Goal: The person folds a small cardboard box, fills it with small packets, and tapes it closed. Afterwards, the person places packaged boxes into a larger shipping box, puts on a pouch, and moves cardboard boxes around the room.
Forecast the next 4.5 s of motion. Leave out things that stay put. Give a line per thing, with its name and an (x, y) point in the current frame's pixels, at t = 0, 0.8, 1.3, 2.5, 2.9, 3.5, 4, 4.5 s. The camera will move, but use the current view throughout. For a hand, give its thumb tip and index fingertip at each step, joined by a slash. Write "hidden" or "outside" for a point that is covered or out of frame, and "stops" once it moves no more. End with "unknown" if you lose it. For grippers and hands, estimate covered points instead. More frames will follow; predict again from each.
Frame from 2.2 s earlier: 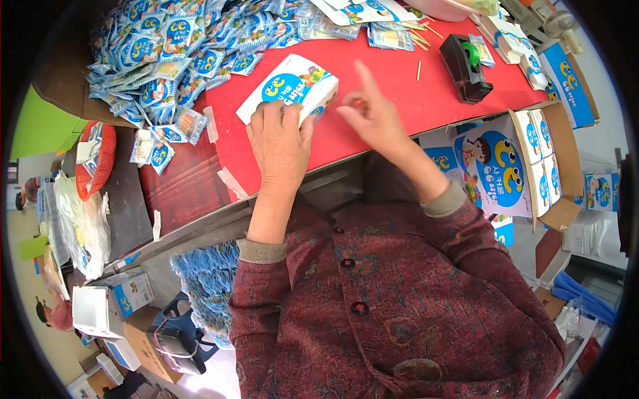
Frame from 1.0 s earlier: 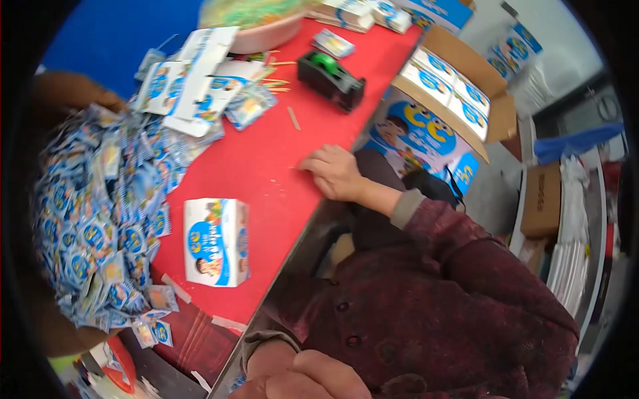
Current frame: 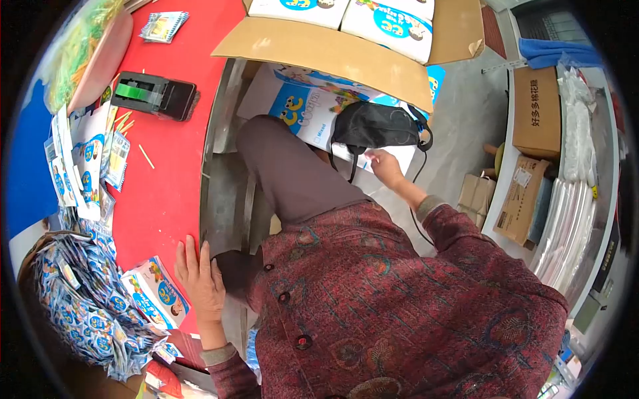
black mesh waist pouch: (375, 125) (382, 127) (395, 124) (383, 129) (373, 125) (371, 132) (378, 128) (389, 138)
right hand: (372, 160)/(365, 154) (359, 150)/(360, 157) (388, 134)/(375, 129) (443, 127)/(436, 131) (428, 110)/(419, 105) (399, 155)/(411, 136) (410, 155)/(413, 159) (408, 166)/(406, 176)

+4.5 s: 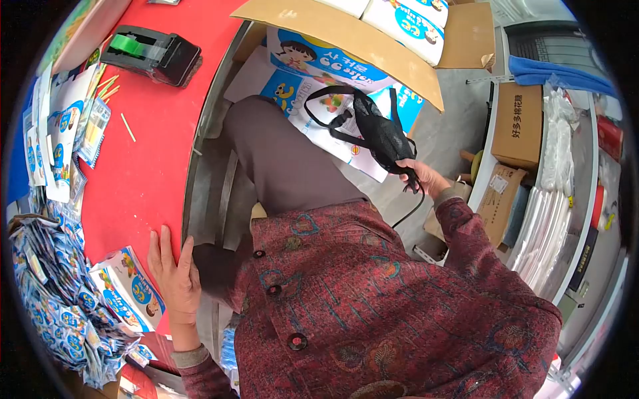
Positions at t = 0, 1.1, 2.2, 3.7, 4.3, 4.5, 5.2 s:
black mesh waist pouch: (381, 135) (411, 151) (325, 255) (301, 233) (298, 223) (301, 225) (298, 288)
left hand: (184, 262)/(186, 236) (283, 207)/(274, 177) (212, 340)/(204, 327) (290, 376)/(289, 370) (261, 327)/(260, 318) (238, 329)/(236, 319) outside
right hand: (398, 163)/(395, 173) (437, 182)/(439, 185) (395, 242)/(399, 238) (408, 258)/(408, 254) (392, 247)/(389, 243) (391, 245)/(389, 241) (438, 142)/(425, 143)

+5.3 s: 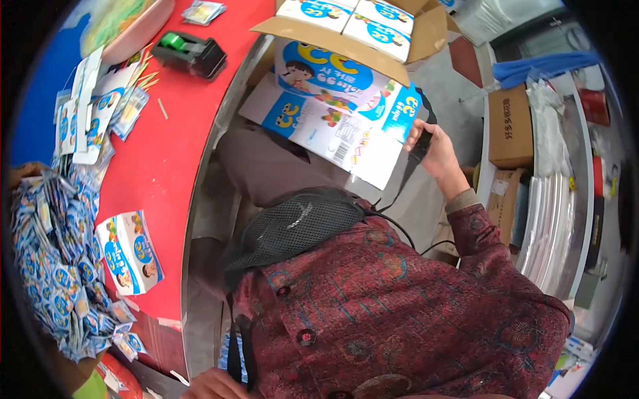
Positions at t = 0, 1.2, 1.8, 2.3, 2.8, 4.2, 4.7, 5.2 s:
black mesh waist pouch: (298, 227) (296, 224) (297, 227) (292, 228) (273, 220) (246, 123) (233, 109) (241, 110)
left hand: outside (249, 342)/(218, 312) (250, 292)/(233, 255) (261, 279)/(261, 275) (250, 266)/(263, 269) (261, 127)/(274, 136) (242, 115)/(248, 105) (238, 123)/(250, 113)
right hand: (427, 121)/(415, 124) (377, 220)/(373, 216) (380, 227)/(372, 218) (317, 210)/(302, 189) (318, 237)/(296, 189) (323, 135)/(330, 143) (323, 137)/(325, 111) (329, 139)/(328, 117)

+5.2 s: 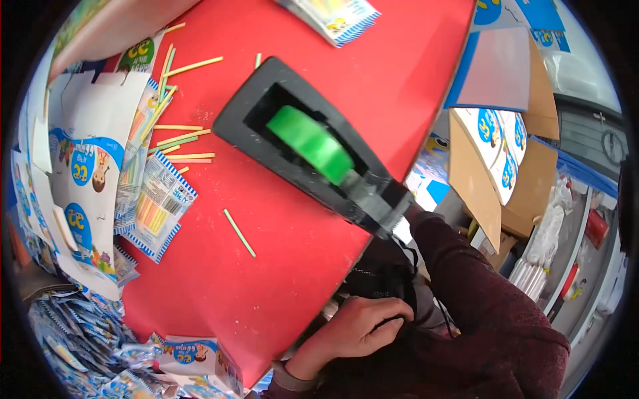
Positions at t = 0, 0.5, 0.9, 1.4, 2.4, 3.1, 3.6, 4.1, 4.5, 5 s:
black mesh waist pouch: (379, 271) (442, 320) (478, 297) (484, 289) (504, 267) (507, 284) (527, 261) (536, 219) (525, 223) (517, 229)
open shipping carton filled with small boxes: (491, 150) (491, 150) (491, 150) (491, 150) (497, 125) (508, 131) stops
pair of empty blue-and-white cartons: hidden (508, 77) (508, 77) (508, 77) (508, 77) (508, 77) (508, 77) (508, 77) (495, 74) (523, 98)
left hand: (396, 322)/(410, 314) (460, 360)/(455, 361) (489, 290)/(476, 286) (503, 258)/(467, 264) (513, 218)/(505, 235) (516, 265)/(500, 270) (534, 241)/(517, 248) (543, 216)/(526, 217) (528, 228)/(520, 232) (522, 236)/(512, 239)
right hand: (377, 187)/(383, 162) (421, 283)/(416, 280) (448, 289)/(440, 286) (549, 190)/(537, 182) (526, 182)/(522, 179) (533, 192)/(523, 184) (534, 187)/(522, 176) (521, 112)/(518, 109) (497, 88)/(497, 95) (532, 117)/(530, 118)

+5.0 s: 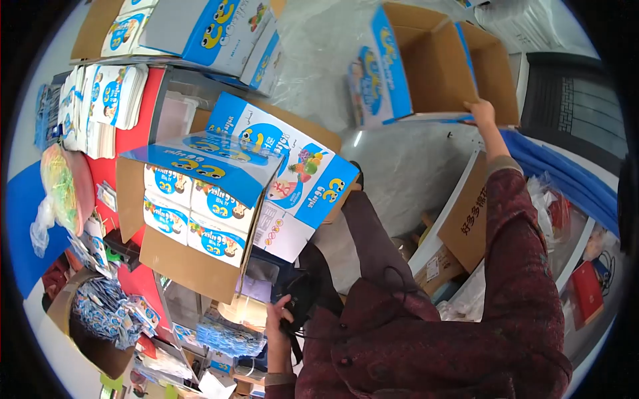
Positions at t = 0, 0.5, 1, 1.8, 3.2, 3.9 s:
black mesh waist pouch: (303, 292) (278, 310) (242, 306) (228, 299) (97, 194) outside
open shipping carton filled with small boxes: (196, 211) (196, 211) (192, 212) (184, 212) (158, 98) outside
pair of empty blue-and-white cartons: (439, 72) (472, 87) stops
left hand: (265, 304)/(290, 299) (241, 331)/(264, 316) (207, 302)/(233, 308) (207, 283)/(211, 286) (112, 215)/(119, 233) outside
right hand: (464, 99)/(465, 100) (387, 92)/(384, 86) (206, 174)/(217, 169) (206, 174)/(231, 162) (290, 97)/(362, 117) outside

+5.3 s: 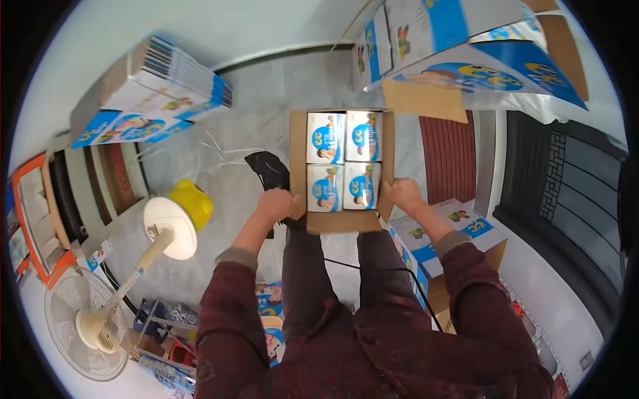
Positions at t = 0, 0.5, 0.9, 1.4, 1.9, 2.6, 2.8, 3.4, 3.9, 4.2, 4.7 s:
black mesh waist pouch: (271, 173) (268, 240) (287, 260) (296, 274) (305, 279) (243, 271) (253, 272) (249, 278) (267, 279) (278, 271) (254, 271)
open shipping carton filled with small boxes: (342, 163) (349, 167) (349, 167) (349, 167) (349, 167) (348, 164) (353, 164) (336, 156) (335, 120) stops
left hand: (298, 196)/(284, 204) (278, 244)/(283, 261) (266, 279)/(295, 284) (308, 319)/(320, 305) (305, 310)/(322, 303) (257, 296)/(263, 291) (265, 295)/(271, 291) (262, 304)/(269, 299) (277, 298)/(282, 294) (290, 294)/(295, 296) (268, 296)/(272, 301)
right hand: (386, 183)/(396, 186) (361, 246)/(360, 231) (287, 299)/(290, 301) (316, 320)/(317, 315) (314, 342)/(320, 323) (363, 135)/(362, 119) (362, 116)/(362, 109) (321, 98)/(324, 100) (337, 51)/(341, 53) (341, 61)/(340, 58) (370, 144)/(377, 141)

